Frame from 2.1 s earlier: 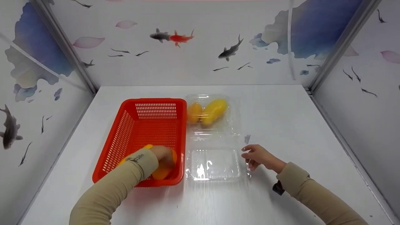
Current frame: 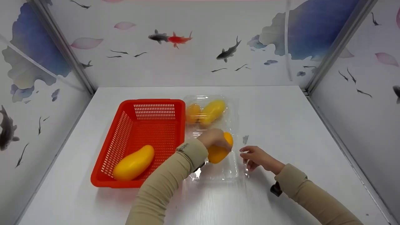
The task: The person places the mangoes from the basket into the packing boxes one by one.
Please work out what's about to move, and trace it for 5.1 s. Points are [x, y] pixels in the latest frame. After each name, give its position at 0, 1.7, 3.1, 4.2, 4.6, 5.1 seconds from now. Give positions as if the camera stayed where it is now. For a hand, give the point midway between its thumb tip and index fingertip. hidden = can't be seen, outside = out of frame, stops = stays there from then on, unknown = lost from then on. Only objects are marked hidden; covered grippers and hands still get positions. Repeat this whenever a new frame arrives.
large yellow mango: [134, 164] [134, 164] [136, 164] [142, 164] [150, 153] [174, 129]

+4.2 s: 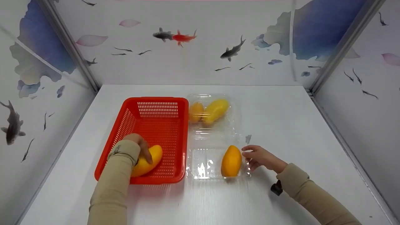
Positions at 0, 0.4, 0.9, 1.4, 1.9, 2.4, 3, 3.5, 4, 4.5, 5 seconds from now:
large yellow mango: [144, 161] [153, 151] [177, 127] [209, 138] [208, 154] [210, 159] [211, 159] [221, 160] [229, 163] stops
clear plastic clamshell box: [217, 162] [217, 162] [217, 162] [217, 162] [217, 162] [217, 162] [217, 162] [229, 163] [238, 163] stops
left hand: [155, 154] [165, 142] [187, 121] [218, 131] [219, 149] [220, 155] [220, 154] [227, 150] [213, 147] [211, 149] [212, 151]
right hand: [244, 154] [244, 154] [244, 154] [244, 154] [244, 153] [244, 153] [245, 153] [255, 155] [265, 156] [266, 147] [264, 128]

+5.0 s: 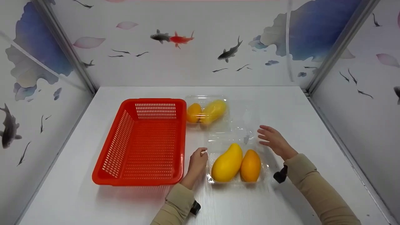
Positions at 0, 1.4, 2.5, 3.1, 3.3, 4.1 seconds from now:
clear plastic clamshell box: [237, 164] [236, 162] [231, 144] [231, 144] stops
right hand: [262, 129] [269, 162] [260, 153] [260, 152] stops

